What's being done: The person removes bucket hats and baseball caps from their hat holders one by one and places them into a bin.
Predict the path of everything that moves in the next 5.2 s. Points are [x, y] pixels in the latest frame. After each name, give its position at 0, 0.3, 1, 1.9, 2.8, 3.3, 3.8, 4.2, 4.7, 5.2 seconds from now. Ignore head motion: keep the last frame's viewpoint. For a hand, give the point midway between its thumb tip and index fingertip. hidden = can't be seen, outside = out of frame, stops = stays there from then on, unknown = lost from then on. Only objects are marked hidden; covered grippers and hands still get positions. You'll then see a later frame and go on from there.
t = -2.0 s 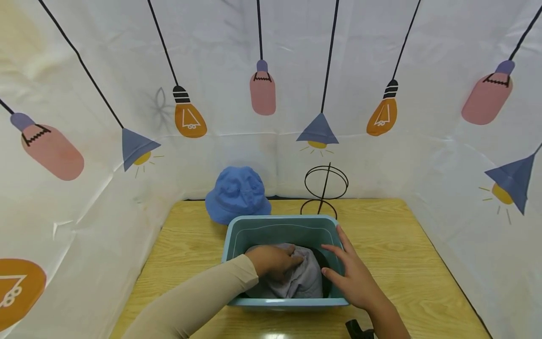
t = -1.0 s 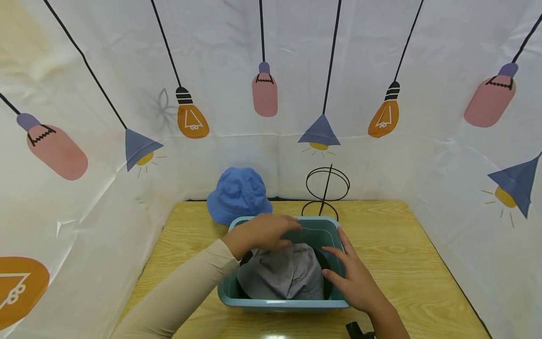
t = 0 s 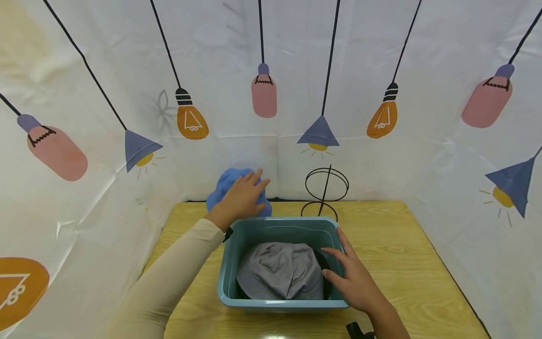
blue bucket hat: [237, 193] [237, 193] [245, 197] [249, 195] [248, 189] [253, 189] [246, 182] [237, 177] [241, 167] [245, 162]
left hand: [268, 193] [257, 183] [250, 178] [245, 171] [238, 160] [248, 161] [233, 153] [217, 148] [220, 135] [227, 127]

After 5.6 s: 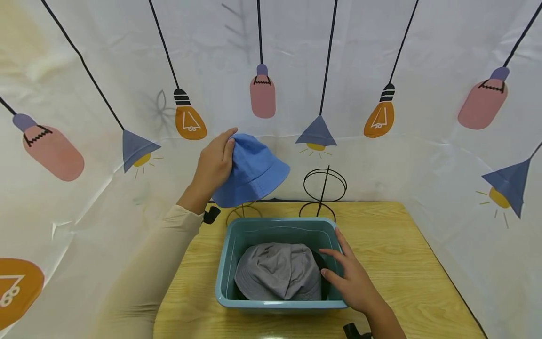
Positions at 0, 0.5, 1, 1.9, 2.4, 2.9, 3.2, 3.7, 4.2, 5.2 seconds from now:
blue bucket hat: [251, 169] [259, 180] [268, 202] [285, 248] [281, 257] [282, 265] [283, 267] [285, 268] stops
left hand: [234, 132] [245, 140] unknown

